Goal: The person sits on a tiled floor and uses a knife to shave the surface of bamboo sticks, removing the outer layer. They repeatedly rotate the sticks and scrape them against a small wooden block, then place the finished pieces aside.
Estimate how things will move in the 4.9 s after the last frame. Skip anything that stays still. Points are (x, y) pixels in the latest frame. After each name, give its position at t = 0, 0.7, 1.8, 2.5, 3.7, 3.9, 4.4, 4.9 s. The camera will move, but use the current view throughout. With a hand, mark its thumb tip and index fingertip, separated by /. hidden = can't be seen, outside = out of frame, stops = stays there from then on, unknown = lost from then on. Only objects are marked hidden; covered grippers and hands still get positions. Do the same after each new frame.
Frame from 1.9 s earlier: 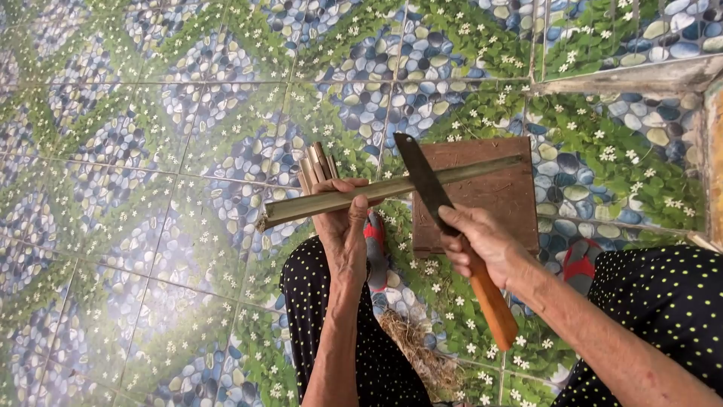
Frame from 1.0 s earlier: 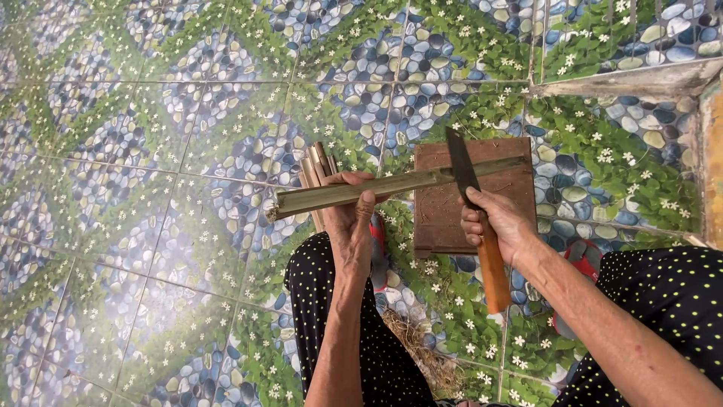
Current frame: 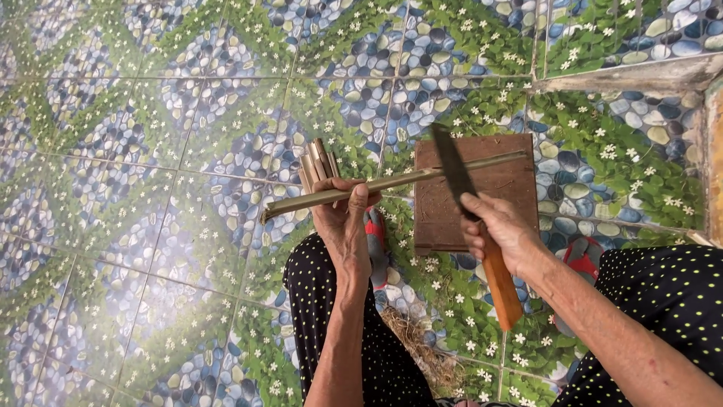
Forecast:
knife with orange wooden handle: (476, 222) (495, 216) (491, 223) (479, 233) (471, 231) (474, 226) (479, 219) (467, 230)
left hand: (361, 184)/(351, 189) (357, 183)/(354, 179) (351, 185)/(349, 185) (364, 189)/(363, 189) (373, 183)/(357, 188) stops
right hand: (465, 197)/(462, 205) (484, 190)/(482, 200) (479, 201)/(479, 214) (467, 208)/(463, 225) (457, 207)/(453, 216) (461, 199)/(454, 207) (472, 194)/(466, 203) (451, 206)/(449, 215)

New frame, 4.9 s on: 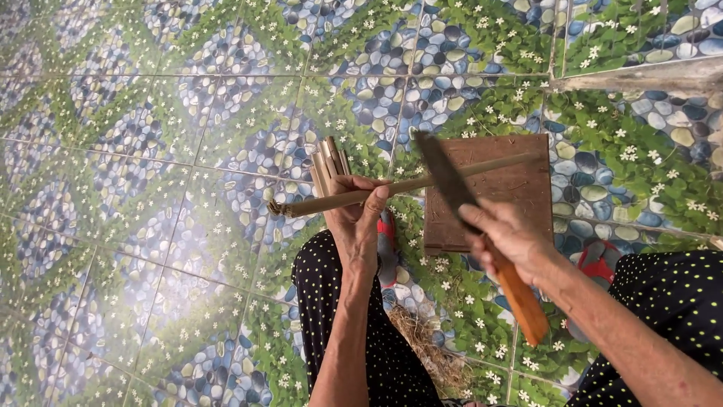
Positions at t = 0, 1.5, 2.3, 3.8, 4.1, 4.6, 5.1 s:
long split bamboo stick: (409, 184) (429, 196) (427, 192) (432, 200) (431, 189) (409, 181) (397, 185)
knife with orange wooden handle: (478, 233) (489, 224) (512, 216) (481, 231) (518, 210) (528, 221) (538, 216)
left hand: (387, 183)/(370, 187) (413, 195)/(399, 198) (407, 190)/(393, 196) (412, 198)/(405, 198) (413, 190)/(400, 182) (384, 179)/(373, 171) (394, 184)/(384, 178)
right hand: (462, 208)/(460, 217) (492, 232)/(483, 223) (510, 233)/(509, 229) (486, 245)/(475, 235) (516, 220)/(516, 217) (510, 202)/(518, 191) (531, 195)/(534, 200)

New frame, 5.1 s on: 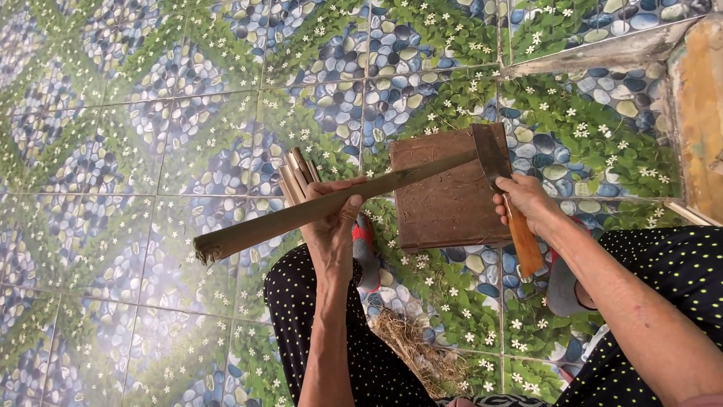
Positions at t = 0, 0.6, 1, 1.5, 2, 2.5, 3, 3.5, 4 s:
long split bamboo stick: (361, 191) (366, 193) (368, 193) (372, 196) (374, 199) (372, 203) (373, 204) (374, 211) (376, 213)
knife with orange wooden handle: (506, 199) (480, 208) (451, 226) (472, 216) (466, 222) (465, 226) (450, 232) (477, 227) (452, 216)
left hand: (358, 190)/(348, 185) (365, 194)/(357, 190) (372, 193)/(364, 187) (376, 194)/(366, 191) (380, 201)/(372, 197) (383, 204)/(377, 202) (382, 203)/(375, 204) (386, 206)/(383, 208) (395, 210)/(390, 204)
right hand: (496, 180)/(501, 184) (466, 183)/(467, 194) (437, 202)/(432, 219) (456, 191)/(454, 200) (452, 197)/(451, 212) (451, 200)/(451, 217) (435, 208)/(435, 227) (458, 199)/(459, 215) (432, 217)/(431, 207)

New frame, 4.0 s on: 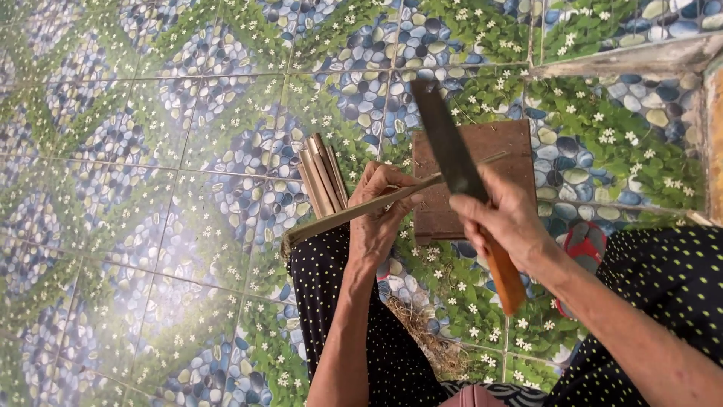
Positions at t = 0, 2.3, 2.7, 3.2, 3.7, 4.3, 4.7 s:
long split bamboo stick: (401, 193) (468, 183) (451, 181) (411, 173) (397, 153) (404, 164) (411, 168)
knife with orange wooden handle: (474, 203) (477, 169) (469, 177) (450, 187) (521, 192) (469, 201) (478, 196)
right hand: (455, 202)/(454, 194) (471, 157)/(458, 157) (463, 154)/(450, 175) (441, 165)/(438, 165) (511, 189)/(511, 181) (469, 203)/(457, 184) (483, 198)/(472, 185)

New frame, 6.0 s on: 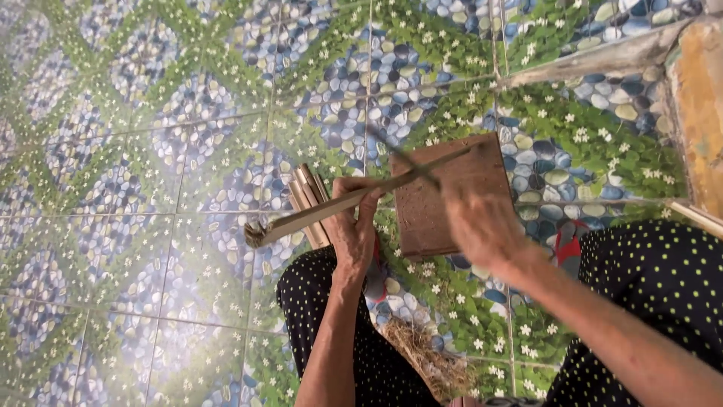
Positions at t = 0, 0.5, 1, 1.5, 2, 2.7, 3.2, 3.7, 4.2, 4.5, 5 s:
long split bamboo stick: (378, 188) (376, 188) (369, 193) (446, 211) (473, 165) (433, 168) (433, 162) (443, 168) (470, 190) (492, 193) (462, 153)
knife with orange wooden handle: (454, 197) (451, 198) (475, 184) (504, 160) (518, 132) (471, 191) (479, 188) (493, 168) (561, 119) (606, 101) (495, 206)
left hand: (368, 183)/(369, 181) (368, 183)/(370, 180) (397, 184)/(402, 182) (452, 216)/(456, 175) (442, 206)/(456, 181) (430, 198)/(431, 182) (430, 195)/(430, 175) (436, 203)/(438, 178) (453, 235)/(463, 204) (467, 256)/(478, 216) (417, 209)/(420, 190)
right hand: (454, 207)/(447, 198) (450, 210)/(448, 198) (457, 175)/(466, 191) (480, 146)/(496, 154) (487, 133)/(501, 151) (452, 199)/(448, 165) (461, 190)/(455, 159) (473, 172)/(468, 137) (544, 120)/(550, 89) (584, 98)/(593, 76) (471, 199)/(471, 187)

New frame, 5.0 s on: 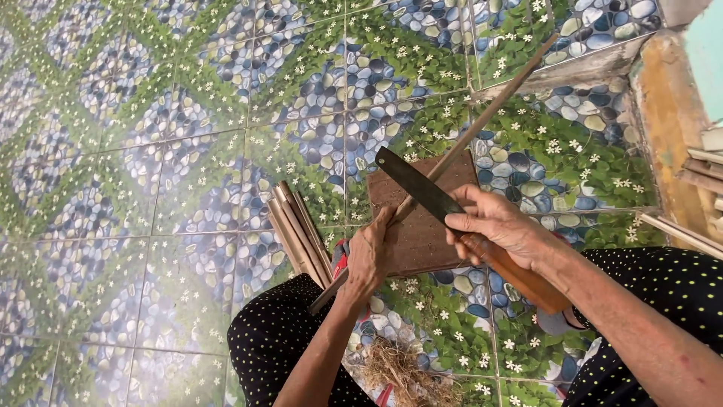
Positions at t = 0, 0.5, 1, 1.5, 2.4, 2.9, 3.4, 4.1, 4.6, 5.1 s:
long split bamboo stick: (436, 172) (437, 157) (432, 164) (416, 170) (406, 175) (408, 175) (399, 183) (382, 164) (407, 181) (408, 184)
knife with orange wooden handle: (469, 228) (463, 230) (451, 231) (482, 207) (495, 210) (506, 191) (515, 193) (560, 166) (516, 183) (486, 205)
left hand: (393, 229)/(396, 210) (371, 200)/(382, 184) (389, 195)/(387, 197) (377, 198)/(371, 204) (366, 206)/(362, 216) (367, 206)/(363, 218) (355, 218)/(337, 234) (344, 211)/(337, 223) (374, 214)/(358, 229) (370, 219)/(356, 229)
right hand: (444, 222)/(444, 208) (448, 212)/(429, 180) (431, 209)/(413, 186) (461, 187)/(447, 157) (473, 183)/(462, 169) (485, 172)/(475, 177) (493, 174)/(487, 170) (553, 134)/(541, 149) (497, 161)/(489, 180) (479, 175)/(476, 188)

